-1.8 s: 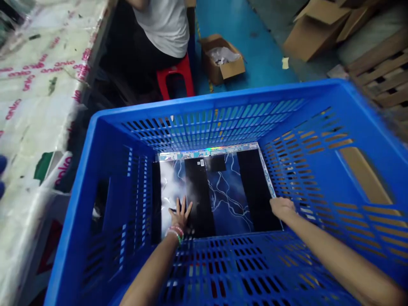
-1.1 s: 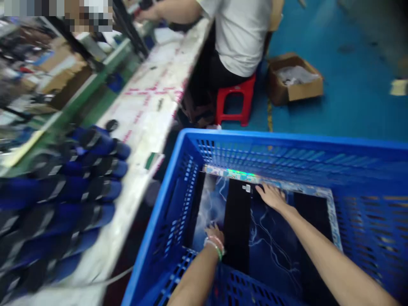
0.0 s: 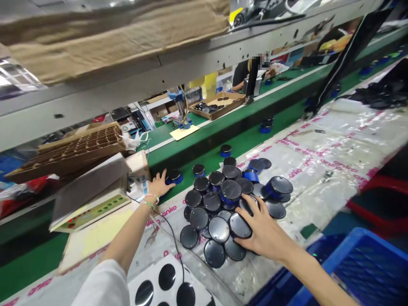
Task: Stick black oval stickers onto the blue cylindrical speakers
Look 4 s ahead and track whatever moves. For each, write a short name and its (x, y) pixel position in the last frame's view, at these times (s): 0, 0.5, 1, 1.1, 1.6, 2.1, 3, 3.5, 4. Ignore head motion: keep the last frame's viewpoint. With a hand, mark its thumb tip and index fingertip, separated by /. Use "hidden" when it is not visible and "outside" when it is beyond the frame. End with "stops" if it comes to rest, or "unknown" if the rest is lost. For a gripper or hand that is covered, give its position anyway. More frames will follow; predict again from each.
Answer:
blue speaker with black top: (240, 225) outside outside outside outside hidden hidden hidden hidden
blue speaker with black top: (249, 207) outside outside outside outside hidden hidden hidden hidden
blue speaker with black top: (159, 183) (232, 238) outside outside outside hidden hidden hidden hidden
blue speaker with black top: hidden hidden hidden hidden hidden hidden (319, 242) outside outside
blue speaker with black top: hidden hidden hidden hidden hidden hidden (210, 200) (213, 198) outside
blue speaker with black top: hidden hidden hidden hidden hidden hidden (201, 184) (209, 185) (405, 304)
right hand: (239, 236)/(235, 210) outside outside outside outside (357, 305)/(357, 281) (295, 252)/(324, 220) outside outside

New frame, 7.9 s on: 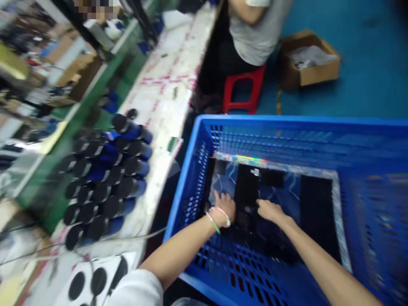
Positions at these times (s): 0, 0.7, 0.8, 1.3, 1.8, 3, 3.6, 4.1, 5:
blue speaker with black top: hidden (86, 171) (87, 168) (152, 169) (226, 171) (247, 217) hidden hidden hidden
blue speaker with black top: hidden hidden (66, 166) (138, 155) (213, 144) hidden hidden hidden hidden
blue speaker with black top: hidden (112, 145) (112, 143) (105, 147) (268, 174) (269, 228) hidden hidden hidden
left hand: (239, 218)/(237, 206) (102, 158)/(84, 150) (99, 164)/(87, 157) unknown
right hand: (252, 204)/(253, 200) (109, 157)/(97, 133) (99, 162)/(100, 139) (88, 156)/(91, 140) (260, 183)/(270, 170) (274, 234)/(272, 225) (241, 177)/(239, 171) (140, 196)/(120, 179) (125, 203)/(119, 184)

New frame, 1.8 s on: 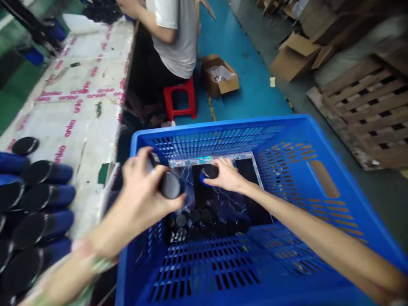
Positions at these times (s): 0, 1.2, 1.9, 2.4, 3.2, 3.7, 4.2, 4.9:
blue speaker with black top: (172, 184) (210, 212) hidden hidden hidden hidden hidden hidden
blue speaker with black top: (209, 173) (227, 213) hidden hidden hidden hidden hidden hidden
blue speaker with black top: hidden hidden hidden outside hidden hidden (250, 186) (257, 196)
blue speaker with black top: hidden hidden hidden (31, 264) (25, 279) (232, 198) (261, 209) (271, 213)
left hand: (193, 197)/(184, 179) (219, 213)/(215, 207) (203, 223)/(200, 213) outside unknown
right hand: (205, 184)/(210, 169) (232, 216)/(229, 209) (193, 181)/(190, 176) (63, 264)/(8, 260) (28, 294)/(10, 269) (233, 214)/(229, 194) (259, 209)/(255, 202) (270, 211)/(269, 206)

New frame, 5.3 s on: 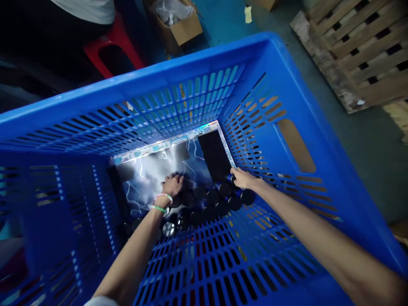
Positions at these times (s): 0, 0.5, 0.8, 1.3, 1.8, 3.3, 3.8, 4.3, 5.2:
blue speaker with black top: hidden hidden hidden hidden hidden outside outside (3, 256) (107, 210)
blue speaker with black top: hidden hidden hidden hidden hidden outside hidden (130, 187) (133, 199)
left hand: (192, 179)/(189, 175) (195, 197)/(193, 186) (204, 199)/(203, 187) (192, 201)/(191, 190) (166, 218)/(166, 206) outside unknown
right hand: (232, 181)/(232, 175) (209, 195)/(205, 186) (217, 195)/(215, 186) (224, 193)/(219, 183) (181, 214)/(177, 206) outside unknown

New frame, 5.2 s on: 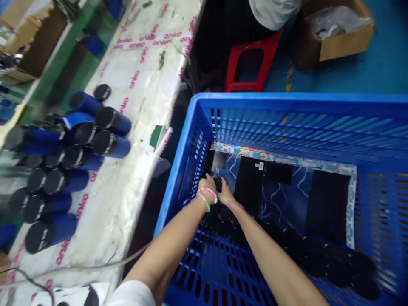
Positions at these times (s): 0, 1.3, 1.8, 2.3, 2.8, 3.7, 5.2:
blue speaker with black top: hidden (38, 208) (10, 223) (239, 184) (230, 187) hidden hidden
blue speaker with black top: (50, 233) (57, 232) (37, 270) (187, 200) (218, 185) hidden hidden
blue speaker with black top: (82, 157) (86, 164) (227, 171) (254, 189) (241, 191) hidden hidden
left hand: (226, 191)/(223, 184) (52, 205)/(29, 200) (79, 222)/(43, 179) (244, 192)/(239, 181) (230, 201)/(232, 185) outside unknown
right hand: (216, 187)/(219, 183) (73, 174)/(68, 152) (216, 185)/(227, 159) (253, 191)/(259, 186) (240, 196)/(244, 189) unknown

